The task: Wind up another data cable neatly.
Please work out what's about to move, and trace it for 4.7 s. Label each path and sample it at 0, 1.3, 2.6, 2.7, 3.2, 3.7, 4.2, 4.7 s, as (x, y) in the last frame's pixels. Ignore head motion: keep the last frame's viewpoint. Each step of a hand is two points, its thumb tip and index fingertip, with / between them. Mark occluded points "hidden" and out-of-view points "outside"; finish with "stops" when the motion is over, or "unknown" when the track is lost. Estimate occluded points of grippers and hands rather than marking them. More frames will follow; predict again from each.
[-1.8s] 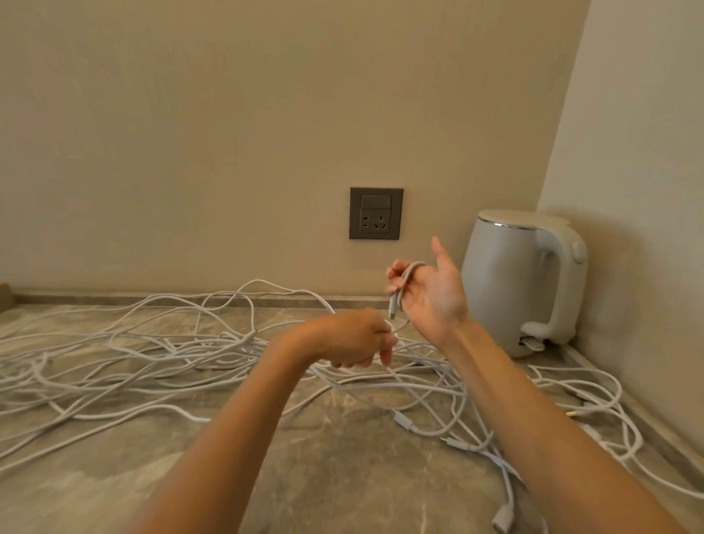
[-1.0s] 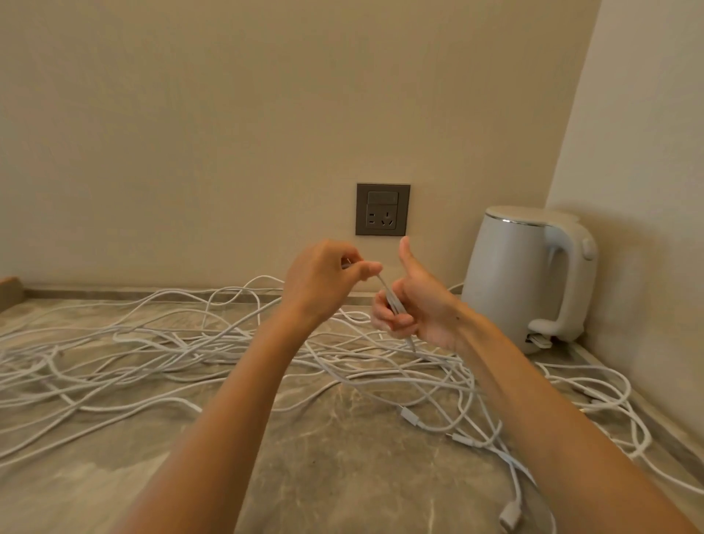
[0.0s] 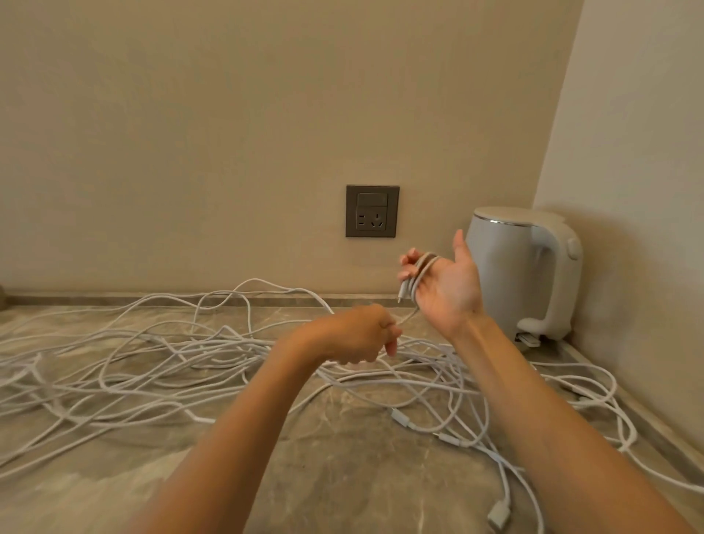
white data cable: (417, 274) (397, 292) (398, 303) (398, 303) (391, 311) (388, 314) (396, 312) (359, 266)
left hand: (399, 322)/(392, 352) (379, 286)/(379, 314) (390, 273)/(371, 281) (387, 270)/(376, 275) (385, 259)/(375, 298) (389, 257)/(371, 304) (394, 258)/(390, 300) (329, 228)/(340, 258)
right hand: (457, 227)/(412, 248) (433, 229)/(403, 262) (400, 236)/(391, 318) (402, 237)/(401, 320) (404, 235)/(407, 307) (392, 243)/(410, 301) (417, 244)/(407, 292) (368, 252)/(349, 268)

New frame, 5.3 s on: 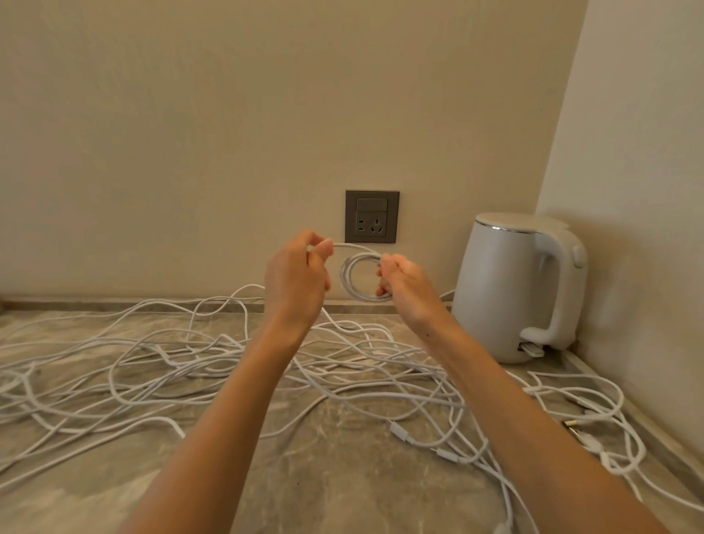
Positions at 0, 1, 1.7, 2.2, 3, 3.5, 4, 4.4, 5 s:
white data cable: (363, 275) (409, 250) (371, 336) (375, 302) (384, 271) (369, 293) (378, 281) (372, 282) (372, 291)
left hand: (326, 236)/(333, 249) (392, 295)/(389, 317) (348, 289)/(351, 295) (359, 257)/(354, 274) (370, 299)/(373, 310) (364, 289)/(365, 272) (372, 271)/(354, 260) (372, 264)/(362, 266) (355, 265)/(357, 265)
right hand: (383, 252)/(374, 277) (430, 235)/(424, 235) (369, 310)/(367, 331) (372, 287)/(368, 299) (400, 258)/(401, 261) (381, 291)/(356, 289) (372, 274)/(366, 273) (386, 241)/(346, 283) (377, 254)/(351, 301)

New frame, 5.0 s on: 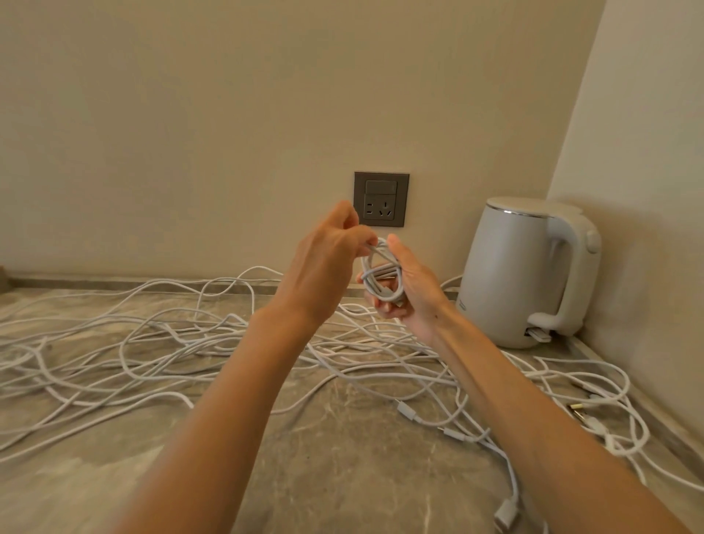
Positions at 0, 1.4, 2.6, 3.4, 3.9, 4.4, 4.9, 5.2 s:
white data cable: (383, 272) (393, 282) (391, 284) (388, 292) (392, 290) (392, 284) (387, 275) (385, 272)
left hand: (366, 246)/(368, 246) (388, 266)/(391, 267) (384, 265)/(391, 271) (383, 276)/(385, 266) (382, 264)/(386, 277) (388, 263)/(380, 266) (390, 268)/(395, 291) (389, 265)/(386, 296)
right hand: (388, 235)/(361, 282) (392, 249)/(368, 280) (392, 250)/(368, 279) (389, 257)/(359, 280) (392, 253)/(377, 291) (398, 251)/(366, 286) (405, 248)/(371, 283) (402, 247)/(364, 282)

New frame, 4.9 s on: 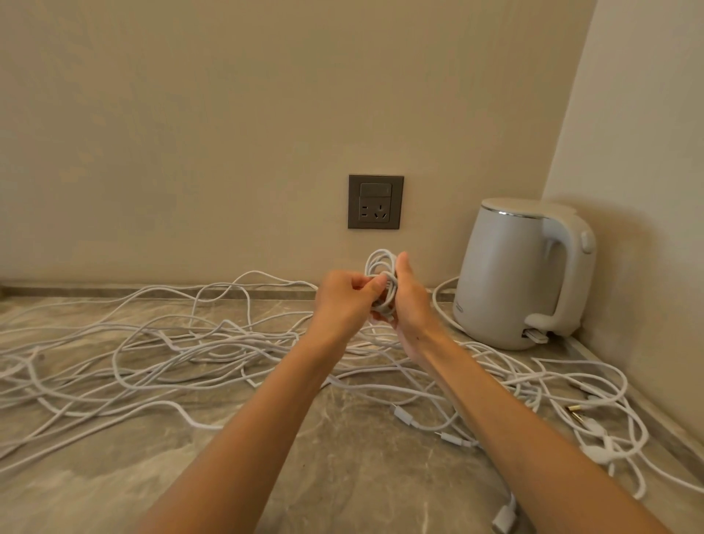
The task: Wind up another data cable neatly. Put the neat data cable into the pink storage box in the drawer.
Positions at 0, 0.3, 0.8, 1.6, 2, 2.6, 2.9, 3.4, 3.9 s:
white data cable: (382, 279) (379, 276) (380, 274) (352, 281) (297, 304) hidden hidden hidden hidden
left hand: (385, 271)/(390, 294) (383, 269)/(381, 300) (378, 295)/(375, 305) (342, 263)/(343, 254) (277, 275)/(283, 277) outside unknown
right hand: (400, 251)/(366, 287) (396, 250)/(359, 285) (388, 253)/(357, 266) (359, 276)/(355, 268) (300, 285)/(294, 292) outside unknown

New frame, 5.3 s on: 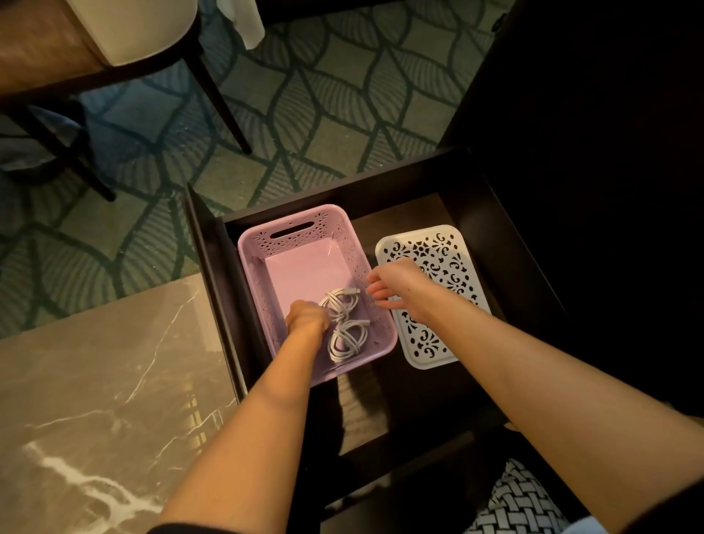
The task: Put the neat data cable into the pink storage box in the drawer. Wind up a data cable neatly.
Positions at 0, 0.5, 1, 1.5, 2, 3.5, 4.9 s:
white data cable: (339, 304) (340, 301) (353, 310) hidden hidden hidden hidden
left hand: (332, 324)/(324, 322) (330, 321)/(323, 317) (360, 194)/(380, 202) unknown
right hand: (375, 282)/(366, 283) (377, 282)/(369, 284) (462, 201)/(450, 201) unknown

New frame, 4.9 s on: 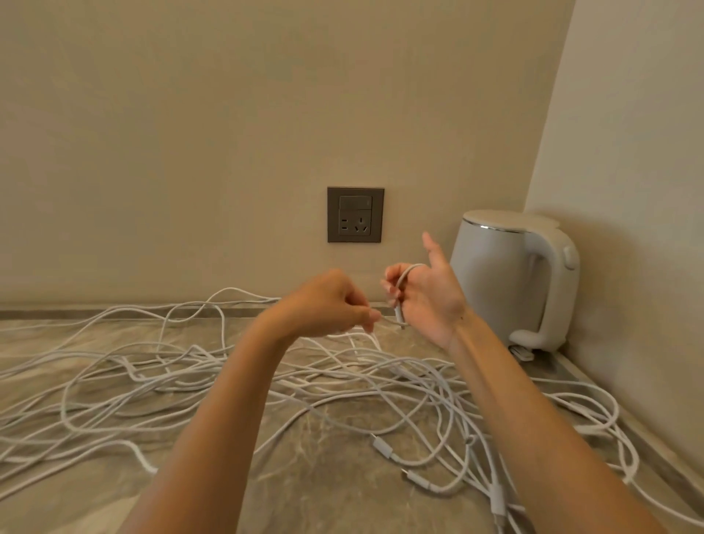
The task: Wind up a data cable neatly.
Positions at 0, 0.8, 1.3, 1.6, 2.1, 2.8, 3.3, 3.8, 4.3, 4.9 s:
white data cable: (400, 295) (380, 276) (403, 297) (397, 295) (394, 312) (385, 306) (404, 294) (394, 306) (384, 302) (398, 306)
left hand: (383, 311)/(377, 330) (357, 256)/(358, 285) (390, 331)/(391, 361) (393, 329)/(388, 353) (383, 278)/(379, 305) (368, 302)/(365, 330) (381, 344)/(380, 365) (377, 292)/(373, 312) (375, 266)/(358, 288) (373, 302)/(375, 329)
right hand: (420, 234)/(387, 279) (386, 233)/(389, 296) (443, 236)/(421, 265) (425, 235)/(388, 282) (405, 250)/(381, 321) (418, 244)/(398, 278) (428, 247)/(397, 272) (411, 247)/(368, 306) (395, 247)/(385, 317) (426, 247)/(395, 275)

